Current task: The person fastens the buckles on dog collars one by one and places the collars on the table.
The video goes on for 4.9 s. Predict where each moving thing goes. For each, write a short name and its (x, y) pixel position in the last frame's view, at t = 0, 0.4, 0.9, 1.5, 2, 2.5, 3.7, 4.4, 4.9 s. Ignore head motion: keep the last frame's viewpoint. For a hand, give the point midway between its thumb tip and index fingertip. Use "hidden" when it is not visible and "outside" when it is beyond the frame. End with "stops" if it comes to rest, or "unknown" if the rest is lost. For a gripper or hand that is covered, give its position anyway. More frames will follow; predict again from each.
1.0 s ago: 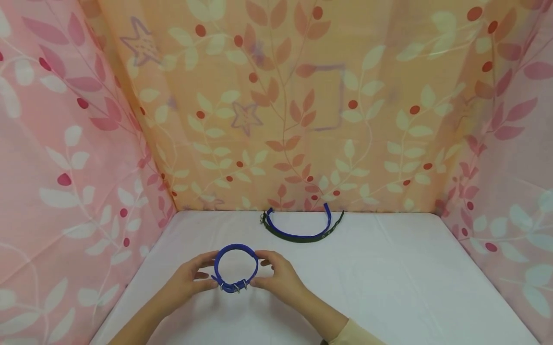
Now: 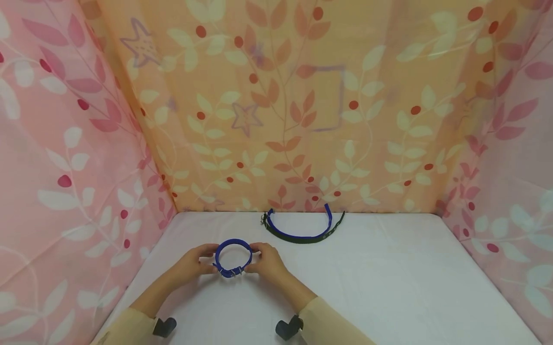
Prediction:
left hand: (218, 259) (217, 257) (219, 256) (216, 258) (215, 262) (214, 263) (229, 261) (246, 246) (253, 233)
right hand: (244, 259) (244, 256) (246, 256) (244, 256) (247, 257) (249, 261) (325, 255) (348, 238) (346, 226)

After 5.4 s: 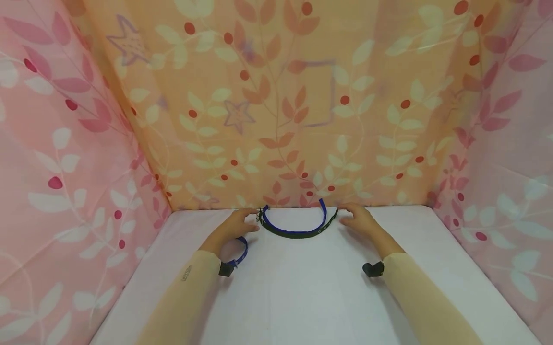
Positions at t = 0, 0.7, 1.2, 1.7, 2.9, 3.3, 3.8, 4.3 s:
dark green dog collar: (296, 236) (297, 236) (295, 237) (295, 237) (294, 235) (291, 237) (294, 240) (301, 247)
left hand: (256, 219) (260, 220) (256, 225) (248, 229) (229, 239) (211, 241) (202, 241) (217, 234)
right hand: (338, 213) (335, 213) (335, 213) (340, 223) (357, 231) (361, 233) (379, 228) (388, 226)

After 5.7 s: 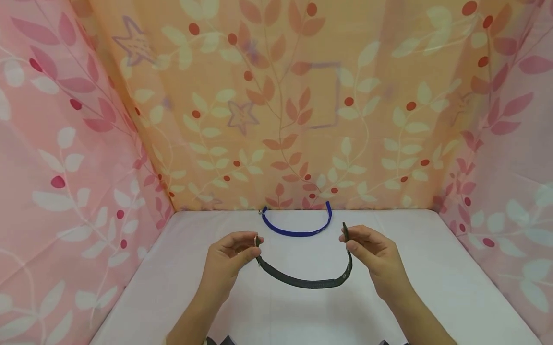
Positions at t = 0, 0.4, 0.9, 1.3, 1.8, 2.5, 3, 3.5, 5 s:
dark green dog collar: (306, 284) (308, 295) (306, 301) (307, 308) (309, 310) (308, 309) (308, 293) (307, 287) (308, 306)
left hand: (257, 244) (276, 261) (291, 276) (297, 284) (293, 281) (297, 285) (283, 271) (271, 261) (306, 295)
right hand: (345, 241) (322, 261) (306, 283) (302, 285) (302, 284) (298, 289) (303, 281) stops

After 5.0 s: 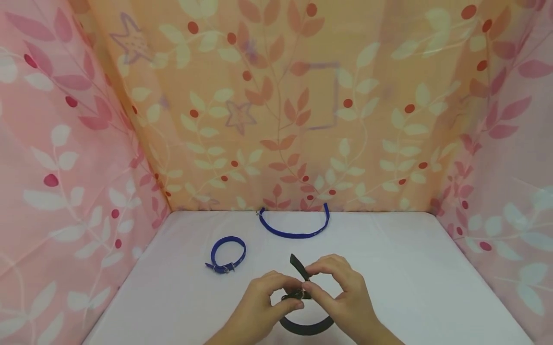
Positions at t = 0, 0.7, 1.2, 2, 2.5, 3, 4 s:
dark green dog collar: (306, 309) (309, 309) (294, 293) (290, 291) (290, 292) (297, 291) (301, 289)
left hand: (303, 298) (303, 288) (293, 280) (291, 279) (289, 279) (283, 274) (293, 277)

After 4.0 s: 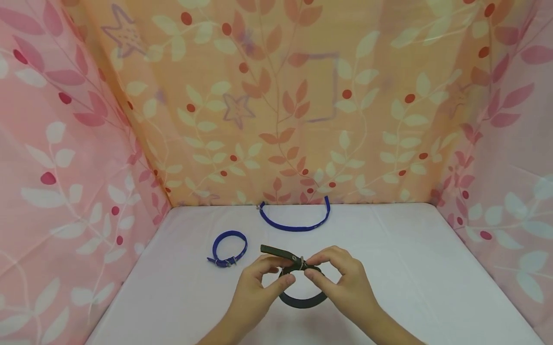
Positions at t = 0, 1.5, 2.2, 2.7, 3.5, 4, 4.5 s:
dark green dog collar: (302, 283) (299, 284) (297, 288) (294, 282) (292, 282) stops
right hand: (306, 270) (303, 271) (302, 272) (307, 272) (311, 276) (311, 281) (304, 275)

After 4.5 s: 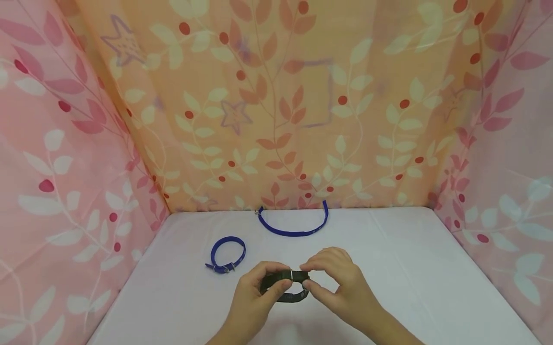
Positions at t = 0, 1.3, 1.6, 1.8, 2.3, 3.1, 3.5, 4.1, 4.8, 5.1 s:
dark green dog collar: (286, 286) (292, 275) (294, 273) (295, 270) (299, 263) (302, 265) (302, 262) (296, 257) (289, 255) (284, 255)
left hand: (289, 278) (270, 266) (270, 266) (271, 265) (277, 258) (278, 263) (279, 261) (273, 256) (270, 254) (265, 253)
right hand: (301, 279) (312, 281) (315, 278) (315, 276) (317, 272) (321, 260) (320, 260) (316, 256) (306, 253) (300, 253)

